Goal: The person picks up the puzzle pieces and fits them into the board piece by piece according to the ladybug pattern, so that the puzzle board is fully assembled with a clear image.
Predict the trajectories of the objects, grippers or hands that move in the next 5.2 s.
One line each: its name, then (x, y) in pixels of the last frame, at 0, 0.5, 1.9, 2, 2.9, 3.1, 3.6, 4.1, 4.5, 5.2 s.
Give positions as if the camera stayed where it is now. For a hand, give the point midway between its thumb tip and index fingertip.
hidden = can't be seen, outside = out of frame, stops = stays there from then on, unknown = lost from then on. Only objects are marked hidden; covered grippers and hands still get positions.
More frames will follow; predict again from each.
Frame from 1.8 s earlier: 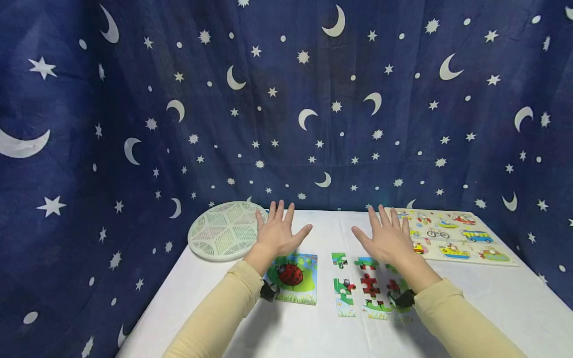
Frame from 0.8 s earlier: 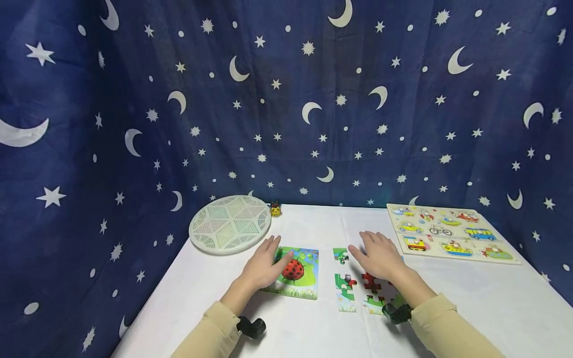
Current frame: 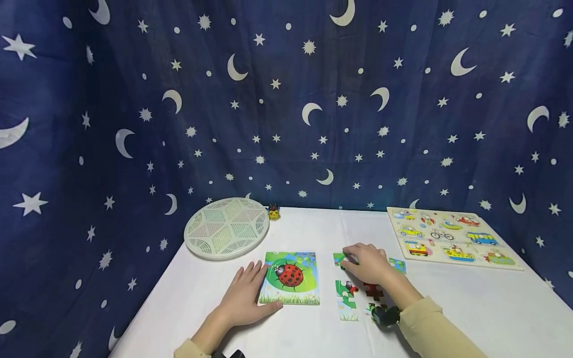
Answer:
ladybug puzzle board: (290, 277) (297, 277) (300, 283) stops
green corner piece with antennae: (339, 259) (341, 258) (330, 258) (325, 258) (289, 266) (287, 266) (283, 263) stops
right hand: (345, 259) (342, 259) (334, 252) (330, 253) (295, 262) (293, 262) (290, 264) (292, 263) (310, 258) (353, 255)

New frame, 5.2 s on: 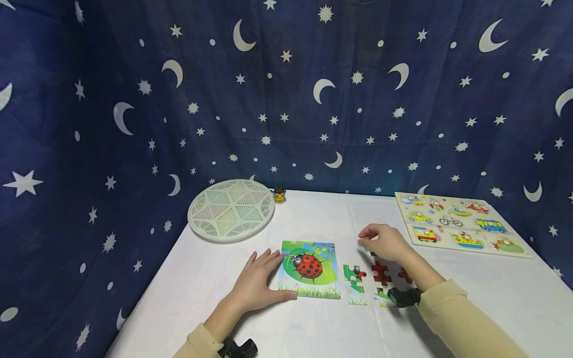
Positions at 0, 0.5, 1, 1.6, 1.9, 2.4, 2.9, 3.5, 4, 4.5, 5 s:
blue-green edge piece with red tab: (377, 247) (376, 248) (376, 248) (371, 247) (367, 246) (349, 241) (329, 243) (314, 248) (309, 249) stops
right hand: (362, 242) (378, 249) (379, 252) (373, 250) (366, 245) (352, 238) (336, 239) (319, 247) (312, 250) stops

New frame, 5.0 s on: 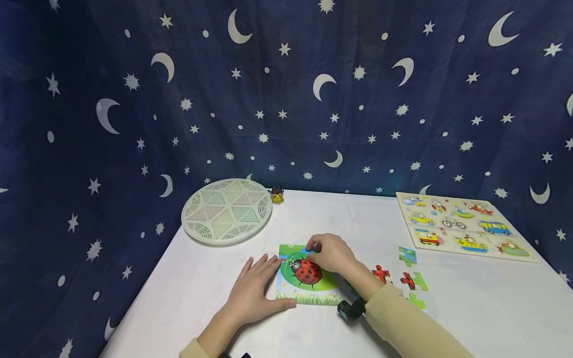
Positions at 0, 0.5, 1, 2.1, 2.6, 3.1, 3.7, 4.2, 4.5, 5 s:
blue corner piece with leaves: (407, 256) (407, 256) (407, 256) (407, 254) (408, 254) (408, 253) (387, 249) (351, 250) (340, 253) (332, 254)
right hand: (308, 256) (309, 257) (330, 241) (405, 255) (409, 258) (411, 258) (394, 246) (356, 245) (346, 249) (334, 252)

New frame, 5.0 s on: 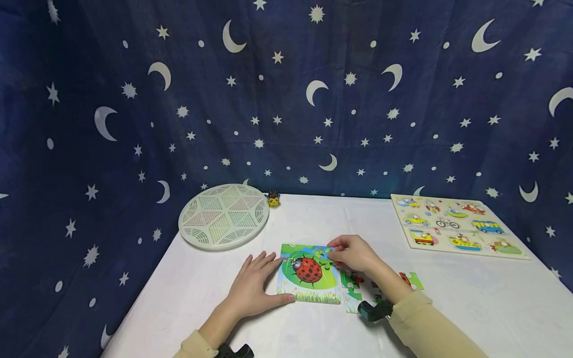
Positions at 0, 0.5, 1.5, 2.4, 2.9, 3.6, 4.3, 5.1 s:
right hand: (330, 253) (327, 254) (325, 257) (327, 258) (337, 262) (345, 280) stops

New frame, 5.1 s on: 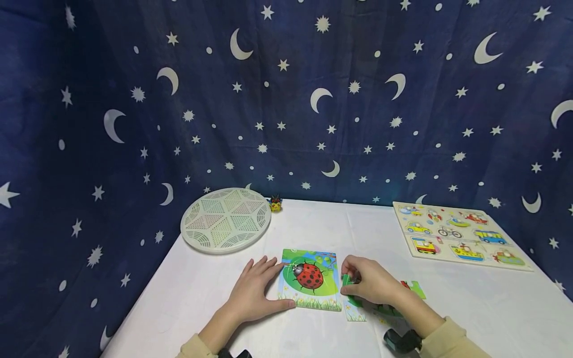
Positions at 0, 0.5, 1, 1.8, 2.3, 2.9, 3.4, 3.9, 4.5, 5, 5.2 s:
green edge piece with ladybug head: (349, 281) (345, 277) (335, 275) (305, 274) (296, 273) (294, 271) stops
right hand: (344, 286) (341, 276) (336, 276) (313, 279) (305, 278) (301, 273) (301, 273) (301, 273) (318, 261) (371, 257) (380, 268)

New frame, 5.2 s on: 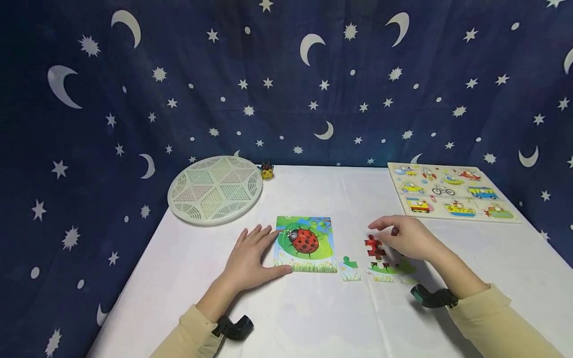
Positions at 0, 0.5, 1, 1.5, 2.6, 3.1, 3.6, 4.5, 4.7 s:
red black-spotted puzzle piece: (374, 247) (374, 245) (373, 243) (373, 243) (344, 227) (314, 238) (305, 238) stops
right hand: (375, 235) (374, 248) (374, 249) (374, 248) (349, 225) (321, 235) (310, 239) (306, 241) (306, 242)

